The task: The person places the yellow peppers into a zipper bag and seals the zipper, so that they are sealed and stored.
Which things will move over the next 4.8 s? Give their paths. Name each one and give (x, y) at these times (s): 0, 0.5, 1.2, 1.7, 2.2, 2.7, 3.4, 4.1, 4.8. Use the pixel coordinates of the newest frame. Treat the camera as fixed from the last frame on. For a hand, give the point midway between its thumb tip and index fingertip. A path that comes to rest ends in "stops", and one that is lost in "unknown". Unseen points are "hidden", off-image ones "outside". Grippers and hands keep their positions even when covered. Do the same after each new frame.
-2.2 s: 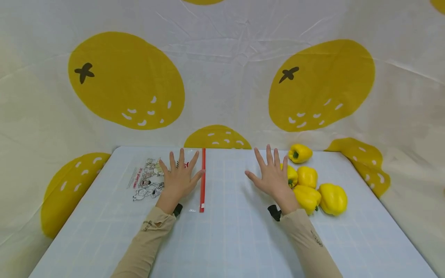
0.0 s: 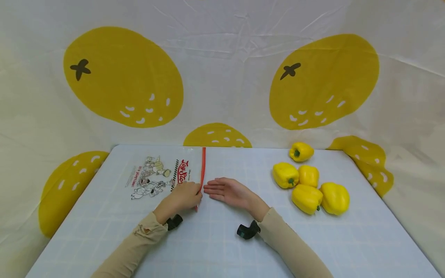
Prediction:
clear printed zipper bag with red zip: (162, 178) (165, 180) (172, 181) (173, 181) (175, 179) (176, 178) (176, 177) stops
left hand: (198, 197) (201, 203) (209, 202) (211, 200) (211, 196) (216, 197) (215, 198) (215, 195) (216, 195)
right hand: (211, 183) (210, 185) (209, 193) (210, 195) (213, 194) (216, 193) (215, 195) (218, 191) (273, 157)

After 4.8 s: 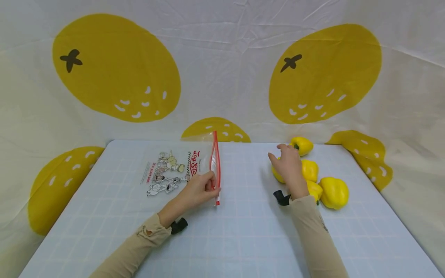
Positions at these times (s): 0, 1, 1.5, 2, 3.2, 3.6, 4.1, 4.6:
yellow bell pepper: (279, 171) (276, 163) (253, 138) (225, 158) (218, 161) (216, 163) (215, 160) (212, 161)
right hand: (273, 152) (274, 158) (253, 136) (227, 156) (222, 161) stops

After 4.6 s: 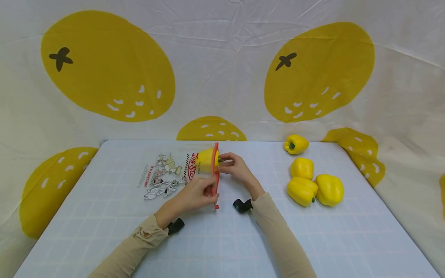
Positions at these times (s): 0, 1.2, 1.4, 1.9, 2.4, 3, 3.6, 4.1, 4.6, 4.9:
yellow bell pepper: (208, 161) (206, 160) (205, 160) (202, 159) (201, 157) (195, 158) stops
yellow bell pepper: (302, 191) (302, 191) (302, 191) (302, 191) (302, 191) (302, 191) (302, 191) (298, 190) (266, 155) (249, 143)
right hand: (217, 163) (218, 162) (217, 163) (215, 162) (215, 159) (246, 154) (300, 186) (296, 189) (266, 151) (252, 138)

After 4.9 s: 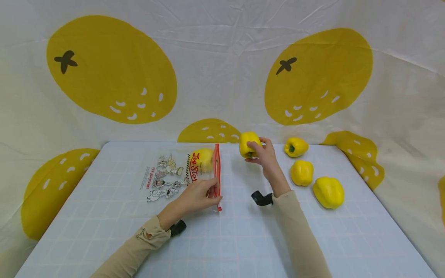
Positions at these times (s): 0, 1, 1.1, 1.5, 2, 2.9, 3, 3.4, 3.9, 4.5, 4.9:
yellow bell pepper: (250, 145) (223, 161) (222, 161) (215, 162) (211, 161) (210, 161) (210, 161) (209, 161) (211, 162) stops
right hand: (253, 141) (225, 158) (224, 158) (220, 159) (218, 160) (216, 162) (215, 162) (215, 160) (219, 160) (216, 165) (214, 166)

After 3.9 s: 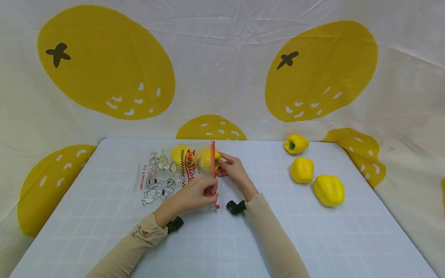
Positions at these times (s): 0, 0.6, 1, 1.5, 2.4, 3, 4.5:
right hand: (217, 158) (214, 163) (212, 163) (210, 163) (213, 164) (214, 169) (218, 158)

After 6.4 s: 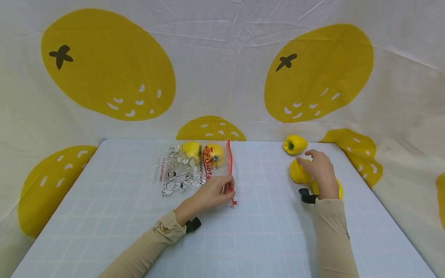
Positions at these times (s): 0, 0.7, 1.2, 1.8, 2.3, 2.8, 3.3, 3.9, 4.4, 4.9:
yellow bell pepper: (300, 171) (298, 168) (271, 149) (243, 162) (232, 168) (226, 167) (220, 168) stops
right hand: (302, 156) (294, 159) (270, 140) (244, 153) (236, 165) (231, 168) (232, 170) (246, 165) (317, 162) (324, 182)

